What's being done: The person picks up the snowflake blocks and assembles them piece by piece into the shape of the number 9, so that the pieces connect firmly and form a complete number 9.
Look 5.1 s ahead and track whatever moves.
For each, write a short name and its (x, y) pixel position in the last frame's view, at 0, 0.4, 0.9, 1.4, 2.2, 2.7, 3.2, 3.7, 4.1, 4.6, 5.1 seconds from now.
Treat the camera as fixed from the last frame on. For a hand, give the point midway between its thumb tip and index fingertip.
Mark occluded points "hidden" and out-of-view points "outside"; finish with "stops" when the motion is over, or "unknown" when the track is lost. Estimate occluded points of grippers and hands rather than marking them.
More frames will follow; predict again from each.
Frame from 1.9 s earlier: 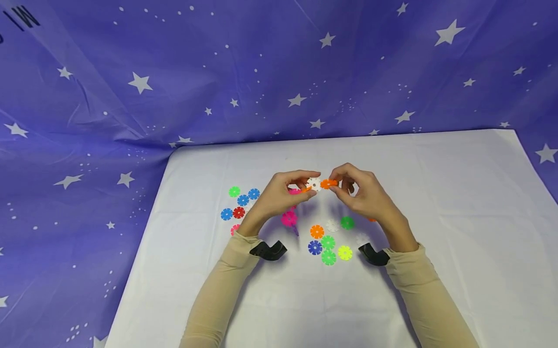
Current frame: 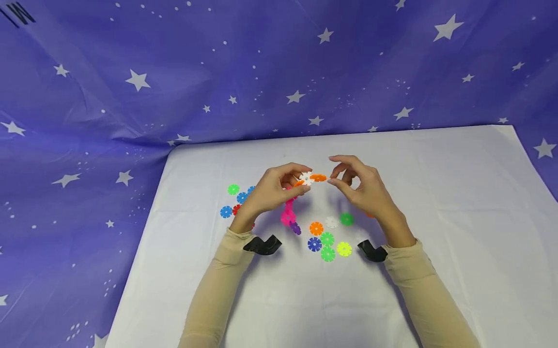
multicolored chain of snowflake blocks: (290, 201) (279, 197) (281, 198) (283, 200) (282, 200) (281, 200) (280, 199) (280, 200) (290, 199) stops
orange snowflake block: (318, 178) (307, 171) (309, 174) (311, 175) (311, 175) (310, 175) (308, 174) (311, 176) (307, 170) (309, 172) (314, 174)
light orange snowflake block: (316, 228) (316, 228) (315, 228) (328, 195) (331, 175) (331, 173) (331, 173) (340, 173) (344, 167) (331, 172) (329, 175)
dark blue snowflake block: (314, 244) (314, 244) (313, 244) (324, 208) (334, 184) stops
white snowflake block: (331, 222) (331, 222) (331, 222) (339, 192) (345, 182) (346, 179) hidden hidden hidden hidden hidden
green snowflake block: (327, 239) (327, 239) (327, 239) (327, 239) (337, 210) (337, 204) stops
green snowflake block: (328, 253) (328, 253) (328, 253) (328, 253) (333, 219) stops
yellow snowflake block: (344, 248) (344, 248) hidden hidden (344, 216) (350, 219) (345, 215) stops
left hand: (310, 181) (299, 174) (301, 176) (303, 177) (302, 177) (302, 178) (301, 176) (302, 179) (306, 177) (305, 176) (309, 180)
right hand: (329, 174) (322, 220) (319, 263) (327, 225) (326, 209) (346, 219) (335, 180) (338, 176) (339, 168) (327, 172) (326, 176)

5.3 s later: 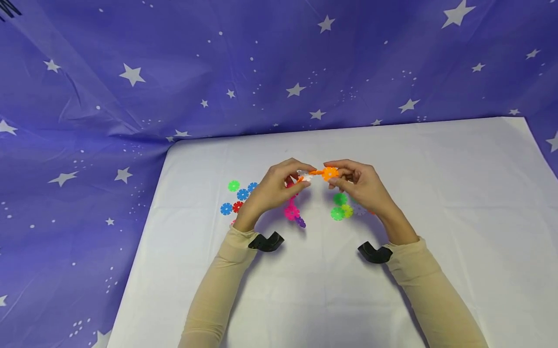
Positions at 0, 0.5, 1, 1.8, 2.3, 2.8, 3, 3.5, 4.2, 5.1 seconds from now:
orange snowflake block: (316, 173) (316, 173) (313, 172) (307, 188) (307, 188) (306, 187) (307, 188) (305, 184) stops
light orange snowflake block: (330, 174) (330, 174) (325, 169) (320, 185) (320, 186) (320, 186) (320, 186) (319, 183) (318, 180) (317, 177)
dark blue snowflake block: (338, 181) (338, 181) (338, 181) (341, 181) (341, 188) (341, 192) (343, 191) (338, 179) (333, 177) (331, 179)
left hand: (312, 178) (313, 179) (311, 177) (317, 184) (317, 188) (316, 188) (317, 188) (316, 183) stops
right hand: (327, 173) (326, 173) (336, 168) (339, 184) (341, 189) (340, 195) (341, 193) (336, 181) (331, 180) (328, 183)

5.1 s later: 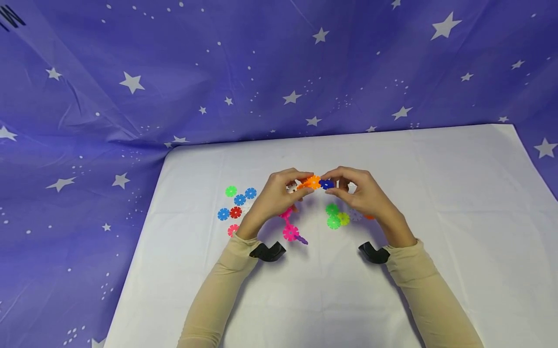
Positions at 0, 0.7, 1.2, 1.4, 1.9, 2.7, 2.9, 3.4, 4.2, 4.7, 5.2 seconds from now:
light orange snowflake block: (313, 182) (315, 182) (317, 182) (316, 181) (316, 181) (316, 180) (319, 182) (309, 176) (305, 174) stops
dark blue snowflake block: (326, 184) (326, 184) (327, 186) (326, 185) (327, 184) (327, 184) (329, 186) (320, 178) (316, 176) (317, 179) (315, 180)
white snowflake block: hidden hidden hidden hidden hidden hidden hidden (353, 189) (354, 184) (352, 172) (336, 171)
left hand: (313, 184) (317, 184) (317, 184) (316, 184) (318, 182) (317, 182) (319, 184) (309, 178) stops
right hand: (324, 187) (327, 185) (330, 189) (329, 192) (329, 192) (331, 189) (332, 187) (344, 184) (353, 185) (351, 175) (335, 171)

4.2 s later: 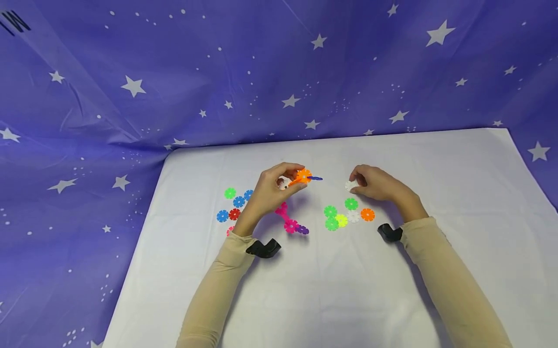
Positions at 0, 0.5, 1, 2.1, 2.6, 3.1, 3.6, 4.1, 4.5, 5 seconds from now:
white snowflake block: (351, 186) (350, 175) (334, 173) (328, 177) (325, 179) (322, 180) (315, 177) stops
green snowflake block: (351, 204) (351, 204) (351, 204) (351, 204) (351, 204) (351, 204) (351, 204) (348, 200) (349, 198) (333, 179)
right hand: (351, 187) (349, 177) (333, 174) (325, 180) (321, 182) (319, 181) (346, 201) (352, 200) (350, 199) (337, 179)

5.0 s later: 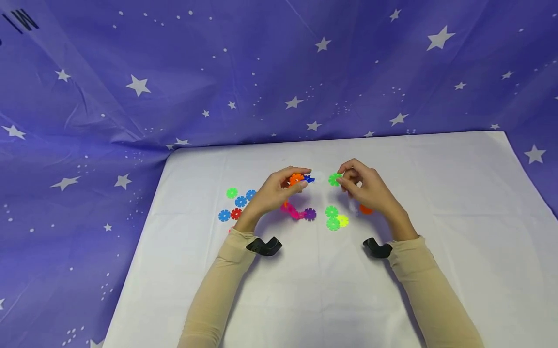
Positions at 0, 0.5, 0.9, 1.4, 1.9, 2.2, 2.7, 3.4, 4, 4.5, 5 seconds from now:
multicolored chain of snowflake blocks: (287, 203) (289, 208) (295, 210) (288, 211) (288, 210) (289, 212) (288, 210) stops
green snowflake block: (336, 179) (331, 177) (332, 176) (331, 178) (328, 180) (326, 179) (323, 182) (324, 184) stops
right hand: (339, 179) (332, 173) (332, 174) (331, 177) (329, 182) (329, 182) (325, 188) (322, 186) (320, 188) (351, 198) (367, 209)

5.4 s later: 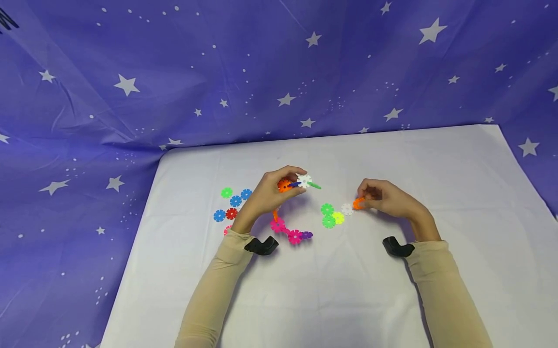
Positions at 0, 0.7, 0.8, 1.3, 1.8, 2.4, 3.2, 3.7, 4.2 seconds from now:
multicolored chain of snowflake blocks: (278, 212) (288, 211) (289, 211) (291, 212) (292, 210) (292, 208) (292, 209) (287, 209) (274, 209)
white snowflake block: (304, 180) (299, 179) (300, 180) (301, 184) (299, 181) (297, 179) (298, 182) (293, 182) (283, 180)
green snowflake block: (315, 185) (311, 180) (312, 181) (313, 188) (312, 184) (310, 181) (310, 183) (305, 183) (295, 183)
orange snowflake block: (359, 203) (347, 179) (339, 177) (328, 180) (326, 181) (325, 182) (322, 184) (317, 184) (305, 183)
left hand: (305, 183) (306, 183) (307, 183) (310, 189) (309, 186) (309, 184) (310, 187) (305, 185) (292, 185)
right hand: (359, 203) (346, 181) (340, 179) (328, 181) (326, 182) (324, 183) (320, 186) (321, 180) (327, 226)

